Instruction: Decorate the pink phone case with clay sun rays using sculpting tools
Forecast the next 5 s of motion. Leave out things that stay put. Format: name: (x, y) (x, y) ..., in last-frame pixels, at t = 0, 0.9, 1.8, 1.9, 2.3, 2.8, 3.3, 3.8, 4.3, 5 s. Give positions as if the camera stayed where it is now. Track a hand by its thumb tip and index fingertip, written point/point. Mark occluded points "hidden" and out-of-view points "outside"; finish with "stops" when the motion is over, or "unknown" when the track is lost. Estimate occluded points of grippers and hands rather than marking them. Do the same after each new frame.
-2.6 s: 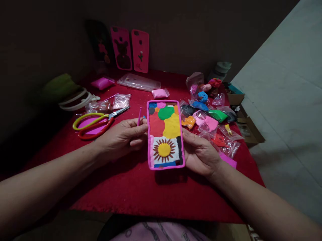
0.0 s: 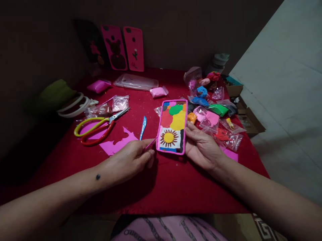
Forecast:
pink phone case with clay sun design: (172, 127) (170, 131) (166, 132) stops
pink sculpting tool: (150, 144) (141, 133) (139, 134) (141, 137) (167, 168) (190, 159) (184, 176) (198, 172) (138, 132) hidden
left hand: (158, 152)/(155, 163) (155, 140)/(159, 140) (152, 135)/(155, 131) (153, 138)/(157, 134) (160, 179)/(168, 177) (159, 168)/(158, 178) (166, 178)/(157, 188) (164, 228)/(153, 236) outside/(157, 237) (166, 240)/(161, 236)
right hand: (182, 129)/(179, 113) (181, 130)/(174, 120) (185, 128)/(178, 124) unknown

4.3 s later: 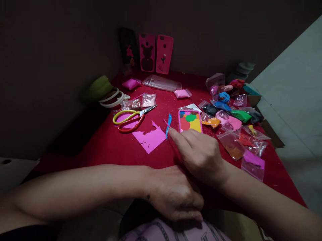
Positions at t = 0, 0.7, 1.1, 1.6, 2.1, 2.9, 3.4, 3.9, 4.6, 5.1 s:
left hand: (201, 225)/(186, 216) (193, 223)/(187, 218) (188, 222)/(187, 219) (185, 221)/(186, 219) (184, 223)/(180, 217) (186, 221)/(187, 217) (184, 222)/(186, 217) (185, 221)/(191, 214) (198, 208)/(196, 207) (230, 226)/(225, 221)
right hand: (177, 142)/(170, 134) (149, 142)/(150, 149) (150, 138)/(148, 141) (150, 139)/(148, 144) (145, 141)/(144, 146) (153, 140)/(151, 143) (158, 141)/(155, 147) (158, 134)/(158, 137) (217, 127)/(216, 124) (252, 112)/(256, 106)

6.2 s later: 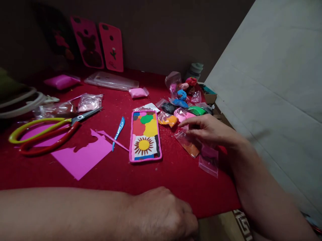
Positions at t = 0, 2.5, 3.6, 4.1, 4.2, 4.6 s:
clear zip bag of brown clay: (188, 143) hidden (184, 228) (188, 227) (188, 226) (187, 210)
left hand: outside (183, 224)/(175, 227) (176, 209)/(179, 216) (178, 208)/(183, 217) (178, 207)/(181, 215) (180, 206)/(177, 213)
right hand: (187, 132)/(179, 130) outside (199, 223)/(189, 234) unknown

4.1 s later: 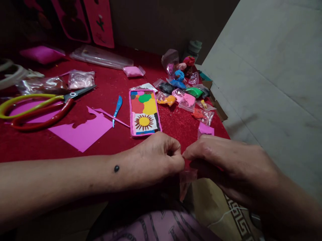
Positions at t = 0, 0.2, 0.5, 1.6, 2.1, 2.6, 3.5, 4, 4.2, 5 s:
clear zip bag of brown clay: (187, 182) (187, 181) (186, 170) (202, 186) (208, 192) (169, 109) (159, 119) (157, 120) (188, 89) (186, 89)
left hand: (179, 166)/(183, 173) (179, 166)/(181, 172) (181, 164)/(179, 168) (188, 183)/(180, 192) (214, 209)/(186, 233) (165, 120)/(159, 115) (163, 130)/(161, 142) (166, 130)/(162, 139) (172, 148)/(167, 156) (172, 179)/(168, 187)

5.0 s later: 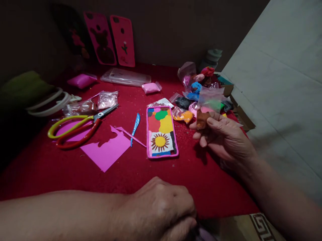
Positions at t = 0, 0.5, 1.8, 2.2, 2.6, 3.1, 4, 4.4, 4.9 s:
clear zip bag of brown clay: (208, 110) (210, 110) (232, 100) (230, 102) (227, 105) (195, 124) (190, 145) (186, 144) (184, 152)
left hand: (192, 219)/(187, 227) (190, 220)/(186, 228) (182, 214)/(190, 223) (185, 211)/(191, 219) (185, 214)/(193, 221) (189, 193)/(194, 201) (180, 147)/(187, 148) (178, 145)/(185, 143) (185, 158)/(176, 159)
right hand: (205, 120)/(204, 119) (203, 127)/(204, 117) (226, 107)/(225, 102) (228, 105)/(225, 106) (227, 108)/(223, 110) (203, 126)/(203, 129) (196, 146)/(190, 140) (192, 151)/(187, 145) (193, 159)/(189, 151)

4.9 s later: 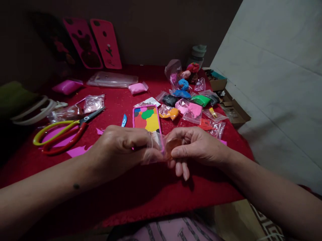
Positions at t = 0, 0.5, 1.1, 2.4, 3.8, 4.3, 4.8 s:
clear zip bag of brown clay: (162, 148) (158, 151) (157, 171) (162, 174) (161, 177) (161, 180) (160, 174)
left hand: (162, 153)/(156, 156) (158, 151)/(151, 155) (158, 172)/(161, 166) (151, 168)/(165, 178) (152, 179)/(163, 173) (150, 179)/(162, 176) (149, 181)/(166, 169)
right hand: (170, 154)/(168, 147) (170, 152)/(167, 154) (164, 169)/(165, 178) (158, 178)/(163, 185) (162, 180)/(163, 186) (161, 184)/(164, 188) (163, 177)/(165, 182)

